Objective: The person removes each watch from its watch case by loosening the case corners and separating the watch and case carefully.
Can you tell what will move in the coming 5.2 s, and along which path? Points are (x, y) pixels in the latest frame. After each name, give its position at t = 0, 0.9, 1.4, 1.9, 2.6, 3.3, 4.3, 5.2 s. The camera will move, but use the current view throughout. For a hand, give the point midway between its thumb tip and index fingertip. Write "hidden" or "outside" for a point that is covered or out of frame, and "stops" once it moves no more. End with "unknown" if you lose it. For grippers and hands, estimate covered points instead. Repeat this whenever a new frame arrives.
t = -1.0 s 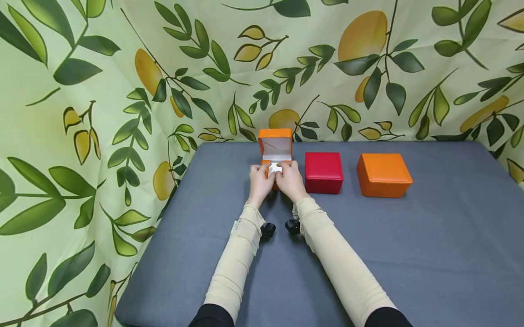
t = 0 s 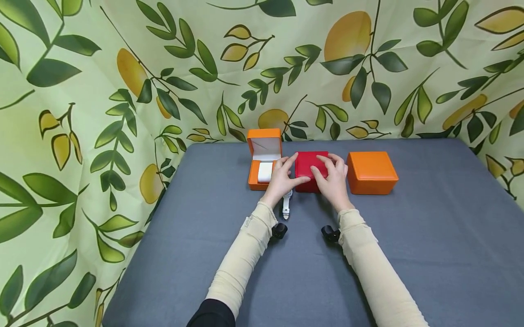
red watch case: (311, 171) (313, 170) (313, 170) (313, 170) (313, 170) (313, 168) (312, 161) (312, 160)
right hand: (318, 163) (324, 171) (323, 172) (322, 172) (322, 170) (322, 148) (328, 153) (321, 170)

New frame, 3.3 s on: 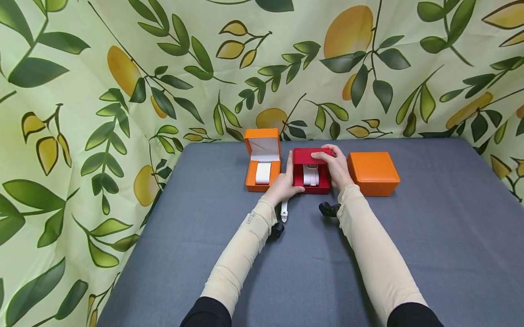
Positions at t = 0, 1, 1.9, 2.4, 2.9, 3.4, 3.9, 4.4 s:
right hand: (322, 149) (327, 154) (321, 171) (319, 172) stops

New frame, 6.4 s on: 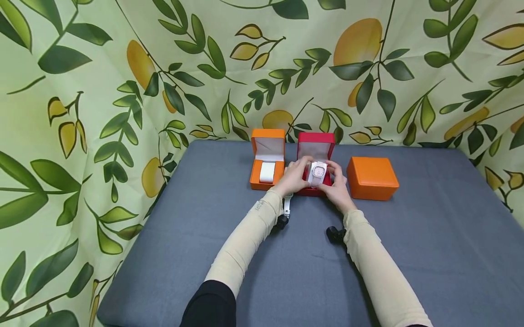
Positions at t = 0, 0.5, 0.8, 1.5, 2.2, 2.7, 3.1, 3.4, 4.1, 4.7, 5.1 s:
pink watch: (319, 173) (320, 171) (322, 170) (327, 174) (325, 182) (330, 184) (331, 186) (329, 186) (334, 186) (338, 187) (338, 189)
white watch cushion: (314, 174) (314, 173) (315, 174) (320, 178) (317, 185) stops
left hand: (317, 172) (319, 171) (319, 171) (322, 178) (320, 185) (321, 187) (321, 188) (320, 188) (318, 187) stops
right hand: (326, 173) (327, 171) (329, 171) (332, 175) (325, 182) (330, 184) (329, 185) (329, 186) (335, 184) (341, 180) (341, 184)

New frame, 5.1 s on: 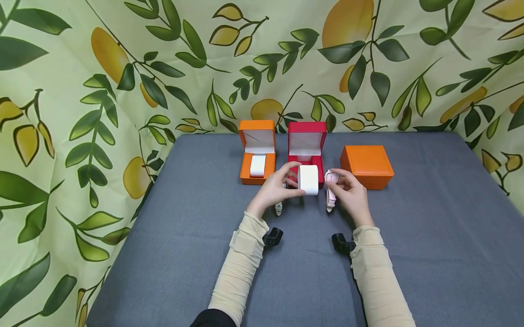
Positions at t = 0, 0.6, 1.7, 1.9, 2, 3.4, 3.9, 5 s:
pink watch: (331, 183) (332, 189) (331, 191) (330, 193) (335, 218) stops
white watch cushion: (309, 180) (307, 177) (306, 176) (306, 176) (307, 177) (307, 166) (306, 170) (304, 170)
left hand: (306, 178) (305, 176) (304, 175) (304, 175) (304, 175) (307, 163) (304, 166) (305, 168)
right hand: (333, 176) (334, 184) (338, 185) (335, 180) (332, 177) (316, 161) (314, 167) (313, 167)

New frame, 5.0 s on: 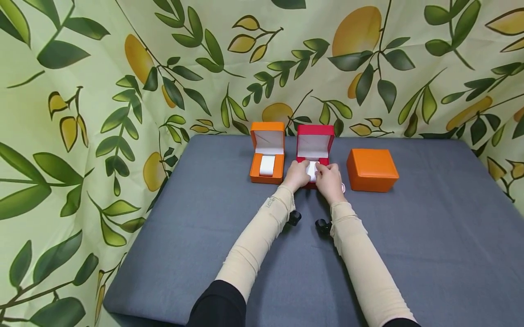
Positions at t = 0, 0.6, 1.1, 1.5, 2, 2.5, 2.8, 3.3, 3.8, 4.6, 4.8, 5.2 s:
left hand: (313, 169) (313, 168) (313, 167) (321, 162) (352, 159) (369, 169) (374, 173) (372, 174) (371, 176) (364, 171) stops
right hand: (320, 168) (322, 168) (323, 167) (330, 159) (363, 147) (385, 164) (387, 170) (386, 173) (386, 171) (393, 168) (393, 165) (398, 157)

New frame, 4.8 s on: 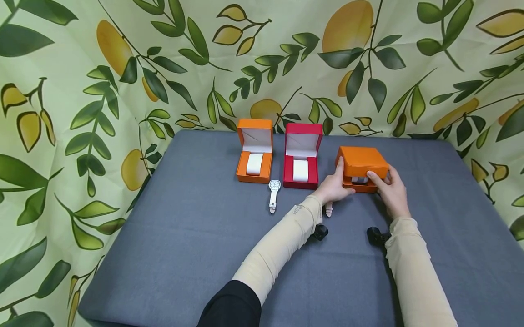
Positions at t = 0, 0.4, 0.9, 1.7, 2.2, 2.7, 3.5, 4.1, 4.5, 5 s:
gray watch: (361, 180) (361, 180) (361, 180) (361, 180) (361, 180) (361, 180) (361, 180) (359, 169) (361, 169) (363, 171)
right hand: (381, 166) (387, 158) (389, 153) (387, 147) (386, 141) (387, 135) (373, 164) (366, 170) stops

